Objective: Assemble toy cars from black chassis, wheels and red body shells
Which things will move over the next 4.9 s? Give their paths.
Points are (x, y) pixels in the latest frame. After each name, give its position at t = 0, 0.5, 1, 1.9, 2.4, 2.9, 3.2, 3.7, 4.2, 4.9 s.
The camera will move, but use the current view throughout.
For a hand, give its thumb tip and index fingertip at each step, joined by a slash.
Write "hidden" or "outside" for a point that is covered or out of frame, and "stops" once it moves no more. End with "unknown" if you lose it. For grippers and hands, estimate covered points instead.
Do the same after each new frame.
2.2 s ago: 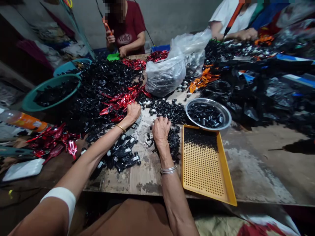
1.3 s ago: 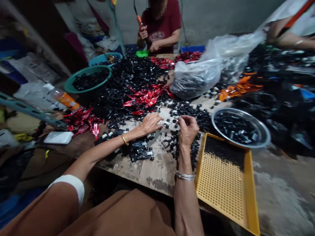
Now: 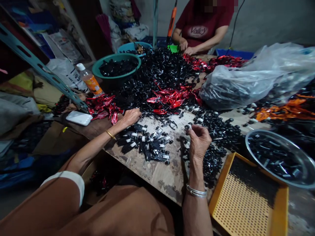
black car chassis: hidden hidden hidden hidden (155, 117) (169, 131) (168, 132) (168, 132) (166, 134) (145, 134)
wheel axle with white motor: (188, 128) (186, 127) (185, 127) (186, 126) (169, 128) (178, 128) (177, 128) (175, 128) (172, 128) hidden
left hand: (136, 117)/(139, 119) (136, 113)/(139, 113) (82, 84)/(86, 83) (130, 119)/(131, 115) (160, 123)/(156, 122) (171, 134)/(172, 132) (169, 134)/(170, 133) (168, 134)/(170, 132) (168, 136)/(170, 133) (147, 137)/(148, 133)
right hand: (188, 126)/(191, 126) (187, 123)/(193, 122) (186, 124)/(192, 124) (185, 125)/(191, 124) (172, 128)/(174, 127) (179, 128)/(179, 128) (179, 129)/(178, 129) (176, 129)/(176, 130) (174, 128)/(177, 126) (207, 132)/(202, 129)

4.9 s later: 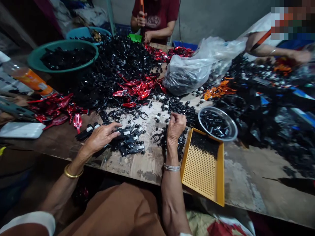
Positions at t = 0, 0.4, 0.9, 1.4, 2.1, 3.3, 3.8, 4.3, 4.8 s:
black car chassis: hidden hidden hidden (98, 108) (141, 115) (143, 118) (143, 121) (113, 116) hidden
wheel axle with white motor: hidden (157, 115) (162, 107) (162, 112) (149, 115) (149, 115) (147, 117) (118, 118) hidden
left hand: (119, 132)/(121, 128) (96, 119)/(98, 117) (98, 116)/(106, 112) (98, 111)/(98, 110) (143, 118)/(141, 115) (143, 121)/(145, 117) (146, 124)/(147, 123) (111, 118)/(116, 115) (149, 115)/(152, 114)
right hand: (172, 115)/(168, 114) (156, 118)/(156, 115) (162, 111)/(162, 108) (160, 111)/(163, 109) (148, 115)/(148, 115) (149, 115)/(148, 120) (146, 116)/(149, 115) (162, 111)/(162, 111) (188, 115)/(187, 114)

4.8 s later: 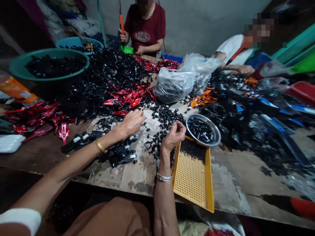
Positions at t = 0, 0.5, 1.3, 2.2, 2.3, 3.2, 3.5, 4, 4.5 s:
wheel axle with white motor: hidden (158, 114) (150, 121) (149, 120) (149, 119) (153, 120) (152, 119) (152, 118) (149, 119)
left hand: (140, 123)/(143, 121) (156, 112)/(158, 113) (150, 127)/(152, 123) (96, 120)/(100, 119) (94, 117)/(99, 117) (106, 122)/(110, 118) (111, 118)/(114, 117) (67, 108)/(74, 106) (89, 117)/(88, 117)
right hand: (176, 122)/(175, 122) (173, 123)/(171, 121) (153, 120)/(152, 120) (149, 118)/(151, 119) (148, 118)/(151, 119) (153, 118)/(154, 119) (152, 118)/(154, 119) (151, 118)/(154, 119) (148, 118)/(151, 119)

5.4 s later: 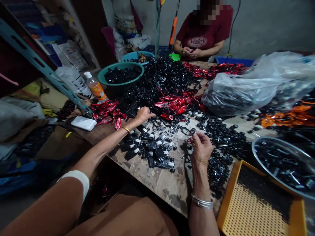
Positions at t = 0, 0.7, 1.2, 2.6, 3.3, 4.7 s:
black car chassis: hidden hidden hidden (134, 113) (160, 129) (172, 139)
wheel axle with white motor: (193, 132) (196, 132) (196, 132) (195, 132) (170, 136) (177, 135)
left hand: (153, 116)/(149, 116) (129, 116)/(132, 112) (132, 118)/(133, 118) (131, 116)/(135, 112) (157, 126)/(158, 123) (179, 143)/(175, 136)
right hand: (193, 131)/(195, 132) (196, 131)/(197, 132) (198, 131)/(199, 132) (196, 131)/(197, 132) (171, 136)/(170, 136) (179, 135)/(177, 138)

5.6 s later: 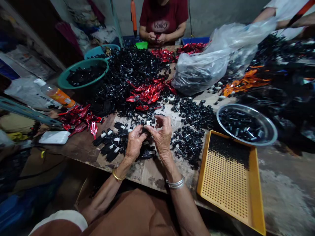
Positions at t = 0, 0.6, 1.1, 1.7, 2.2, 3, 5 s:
red car body shell: (94, 129) (94, 129) (94, 129) (94, 129) (94, 129) (94, 129) (86, 140)
pile of black chassis with white motors: (121, 142) (121, 142) (115, 141) (121, 140) (122, 125) (122, 125) (116, 124)
wheel axle with white motor: (148, 123) (157, 120) hidden hidden hidden hidden hidden
left hand: (150, 132)/(149, 127) (118, 149)/(113, 129) (114, 159)/(104, 134) (123, 159)/(121, 134) (123, 135)/(121, 118) (114, 139)/(108, 119) (87, 137)/(88, 135)
right hand: (147, 122)/(152, 119) (151, 121)/(157, 119) (129, 144)/(133, 132) (128, 159)/(130, 139) (121, 140)/(124, 123) (136, 138)/(140, 126) (142, 166)/(138, 164)

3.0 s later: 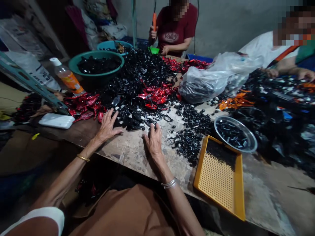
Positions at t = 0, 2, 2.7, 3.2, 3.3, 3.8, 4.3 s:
red car body shell: (101, 117) (98, 127) (127, 143) (137, 145) (144, 145) (147, 145) (147, 144)
pile of black chassis with white motors: (134, 119) (127, 118) stops
thin axle with black wheels: hidden hidden hidden hidden hidden (176, 127) (162, 142)
left hand: (124, 131)/(119, 111) (100, 125)/(100, 123) (132, 135)/(133, 138) (143, 141)/(142, 142) (150, 143)/(148, 143) (151, 143)/(150, 145) (150, 143)/(149, 146)
right hand: (144, 134)/(149, 123) (151, 159)/(146, 157) (145, 156)/(141, 155) (147, 159)/(143, 159) (153, 159)/(148, 159) (176, 128)/(174, 126) (163, 147)/(163, 146)

